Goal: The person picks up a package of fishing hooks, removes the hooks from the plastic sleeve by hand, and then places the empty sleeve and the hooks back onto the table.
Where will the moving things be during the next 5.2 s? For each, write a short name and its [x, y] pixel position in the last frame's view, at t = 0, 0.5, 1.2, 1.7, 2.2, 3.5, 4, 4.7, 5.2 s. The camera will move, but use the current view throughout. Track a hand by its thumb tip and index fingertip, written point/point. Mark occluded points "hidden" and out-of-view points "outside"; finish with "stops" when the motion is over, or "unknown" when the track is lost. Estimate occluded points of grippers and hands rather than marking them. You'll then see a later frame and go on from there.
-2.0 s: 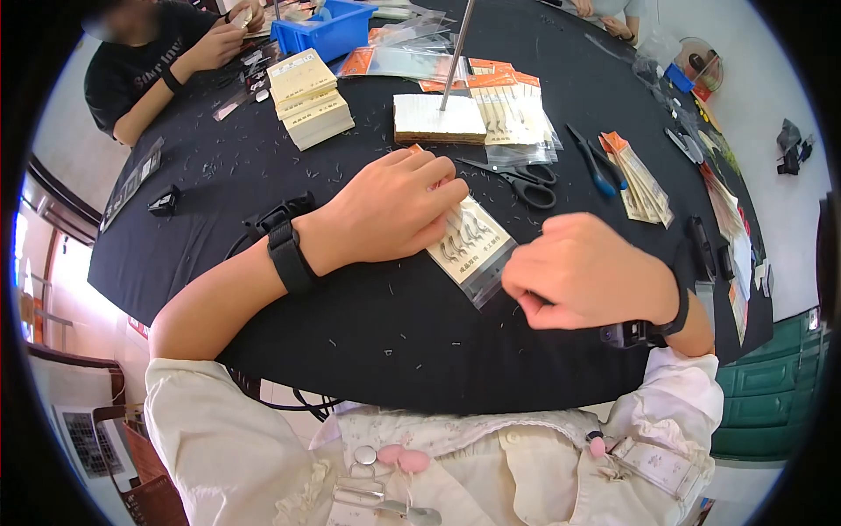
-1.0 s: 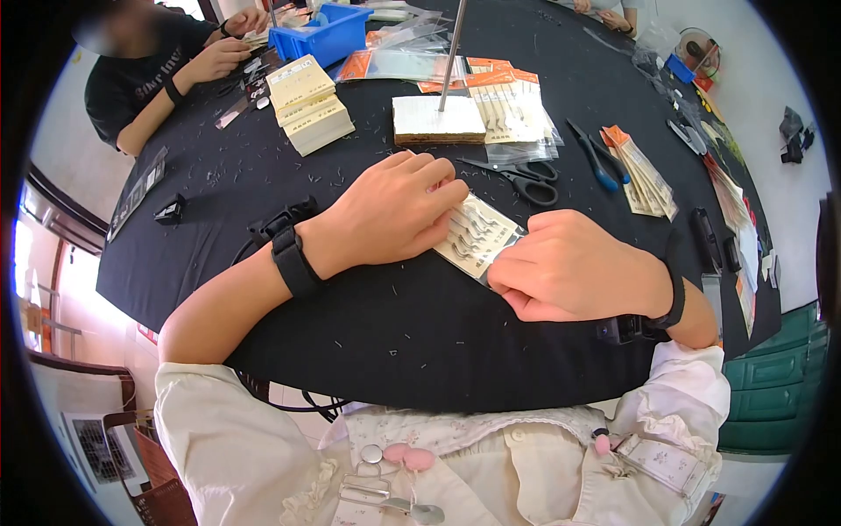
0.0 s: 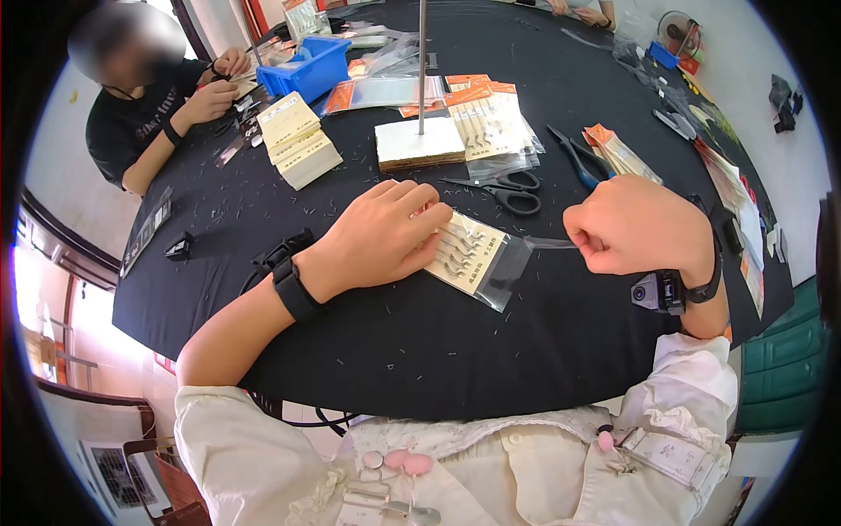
clear adhesive backing strip: [551, 243] [565, 191] hidden hidden [612, 191] [620, 96] [609, 100] hidden hidden
right hand: [594, 249]/[596, 246] [609, 222]/[613, 220] [621, 200]/[615, 169] [627, 193]/[616, 170] [625, 180]/[630, 180] [627, 141]/[612, 131] [633, 150]/[608, 127] [644, 114]/[625, 98] [633, 137]/[601, 98]

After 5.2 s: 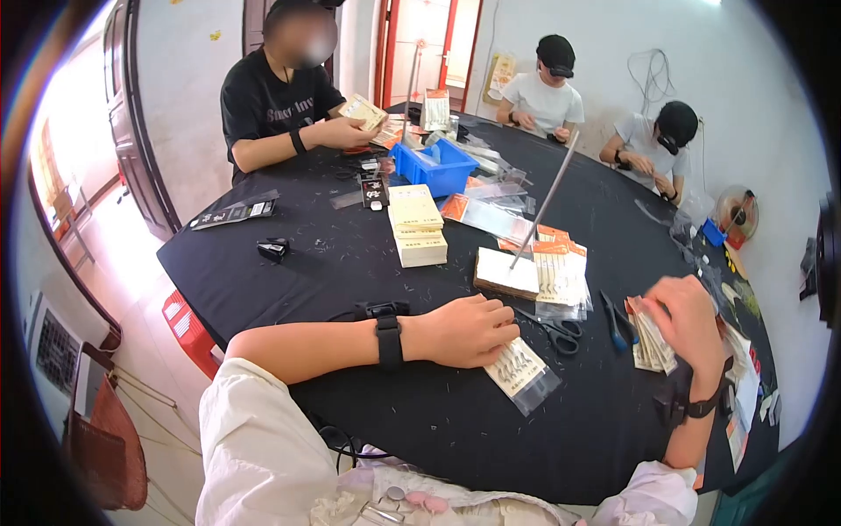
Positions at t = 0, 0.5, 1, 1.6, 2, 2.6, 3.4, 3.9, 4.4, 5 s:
fishing hook packet with orange header: [503, 355] [505, 353] [507, 352] [508, 352] [506, 352] [506, 354] [532, 350] [532, 359] [528, 358] [523, 364]
clear adhesive backing strip: hidden [660, 279] [647, 294] [599, 280] stops
left hand: [497, 350]/[506, 337] [498, 348]/[512, 338] [500, 346]/[515, 337] [500, 346]/[513, 337] [498, 345]/[511, 337] [502, 375]/[536, 348] [540, 313]/[546, 297] [522, 292]/[529, 291] [472, 222]/[495, 244] [515, 305]/[521, 302]
right hand: [658, 311]/[645, 280] [669, 276]/[659, 269] [663, 281]/[658, 278] [665, 280]/[652, 257] [656, 291]/[649, 279] [657, 293]/[652, 281] [575, 319]/[560, 291] [569, 314]/[554, 315] [563, 313]/[551, 314] [566, 326]/[552, 322]

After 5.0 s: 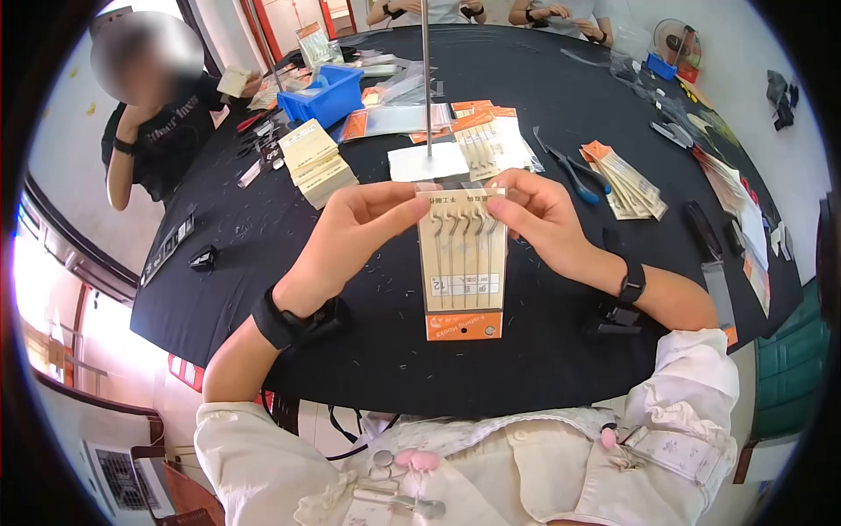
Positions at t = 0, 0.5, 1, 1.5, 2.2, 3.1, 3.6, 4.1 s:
fishing hook packet with orange header: [463, 264] [460, 266] [460, 264] [465, 284] [460, 309] [457, 276] [458, 302] [457, 299]
left hand: [419, 200]/[434, 192] [418, 204]/[435, 198] [414, 198]/[432, 192] [406, 197]/[430, 177] [390, 219]/[420, 217] [436, 237]/[439, 199] [446, 245]/[451, 242] [434, 230]/[446, 233]
right hand: [494, 201]/[478, 202] [496, 197]/[479, 201] [494, 192]/[472, 186] [508, 186]/[484, 170] [522, 209]/[501, 205] [476, 241]/[473, 246] [477, 248]/[477, 264] [481, 232]/[469, 247]

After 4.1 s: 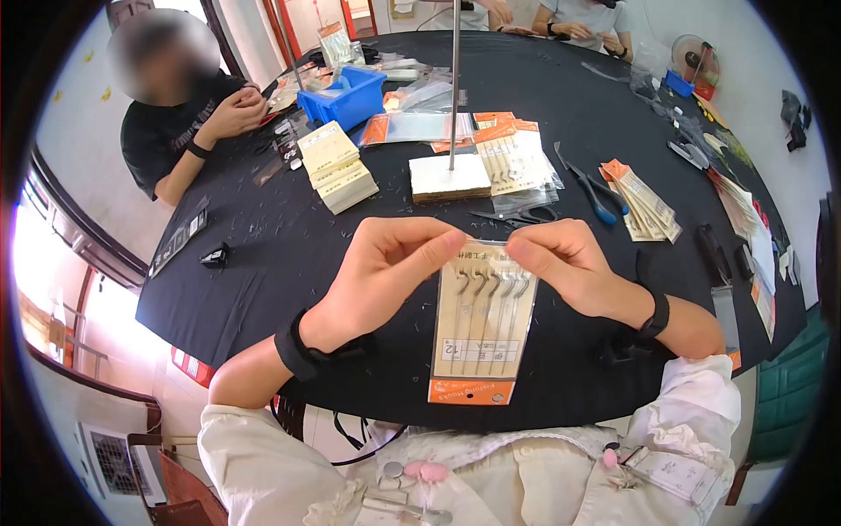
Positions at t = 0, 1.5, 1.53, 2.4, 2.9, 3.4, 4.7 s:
fishing hook packet with orange header: [482, 322] [555, 308] [554, 309] [636, 195] stops
fishing hook packet with orange header: [501, 158] [501, 158] [501, 158] [501, 158] [512, 157] [535, 162] [529, 154]
left hand: [460, 249]/[470, 251] [511, 268]/[516, 261] [516, 269]/[522, 262] [457, 268]/[467, 259] [456, 272]/[467, 260] [457, 271]/[467, 261] [449, 240]/[466, 233]
right hand: [507, 253]/[492, 267] [582, 313]/[549, 294] [581, 315]/[551, 299] [609, 208]/[611, 203] [551, 190]/[558, 194] [579, 194]/[585, 199] [570, 190]/[563, 184]

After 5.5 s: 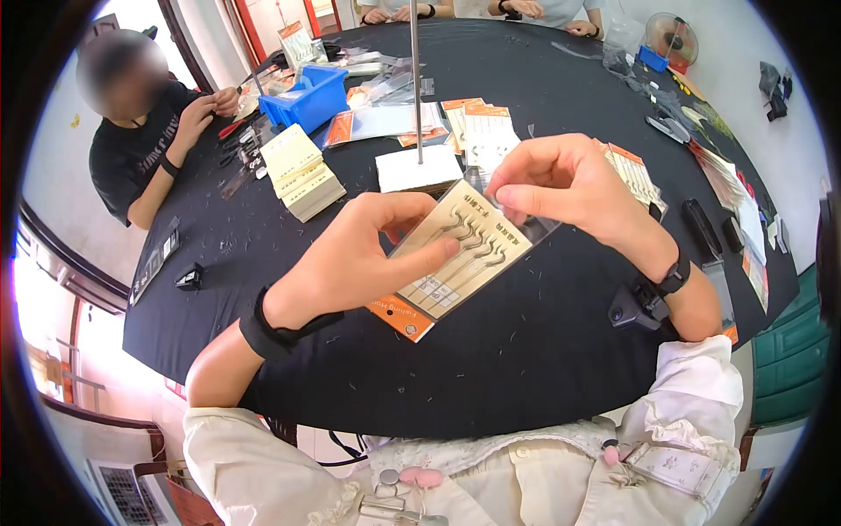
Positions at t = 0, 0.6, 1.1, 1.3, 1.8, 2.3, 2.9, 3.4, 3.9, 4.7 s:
fishing hook packet with orange header: [449, 259] [429, 256] [429, 266] [429, 272] [431, 271] [427, 273] [435, 260] [419, 223] [421, 236] [426, 244]
clear adhesive backing strip: hidden hidden hidden hidden [457, 178] [472, 154] [488, 128] [500, 81] [598, 122] hidden
left hand: [451, 246]/[451, 231] [404, 165]/[426, 155] [425, 195]/[436, 167] [431, 212]/[438, 179] [432, 213]/[443, 184] [434, 216]/[441, 185] [406, 179]/[415, 159] [368, 136]/[375, 127] [388, 152]/[394, 145] [400, 157]/[406, 153]
right hand: [503, 198]/[491, 192] [461, 154]/[458, 126] [453, 180]/[449, 163] [454, 186]/[457, 172] [463, 184]/[472, 167] [457, 193]/[461, 179] [498, 110]/[508, 95] [546, 55]/[536, 51] [604, 102]/[605, 106] [706, 202]/[708, 205]

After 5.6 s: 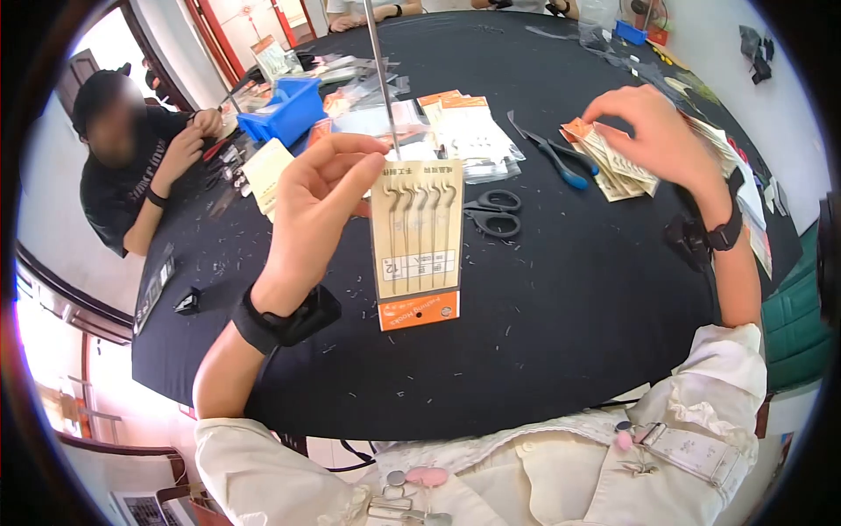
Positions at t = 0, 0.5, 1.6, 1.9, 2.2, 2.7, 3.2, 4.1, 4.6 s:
fishing hook packet with orange header: [418, 241] [416, 239] [428, 241] [434, 236] [449, 256] [474, 275] [466, 293] [447, 253] [461, 266]
left hand: [374, 158]/[383, 149] [364, 157]/[375, 148] [370, 158]/[380, 144] [368, 158]/[391, 149] [364, 159]/[385, 137] [350, 164]/[380, 131] [345, 193]/[384, 185] [391, 201]/[386, 152] [409, 201]/[419, 193]
right hand: [606, 126]/[598, 117] [703, 102]/[690, 104] [448, 151]/[428, 151] [457, 143]/[436, 140] [463, 135]/[439, 126] [500, 123]/[461, 108] [535, 151]/[497, 157] [466, 198]/[449, 168] [450, 217]/[452, 209]

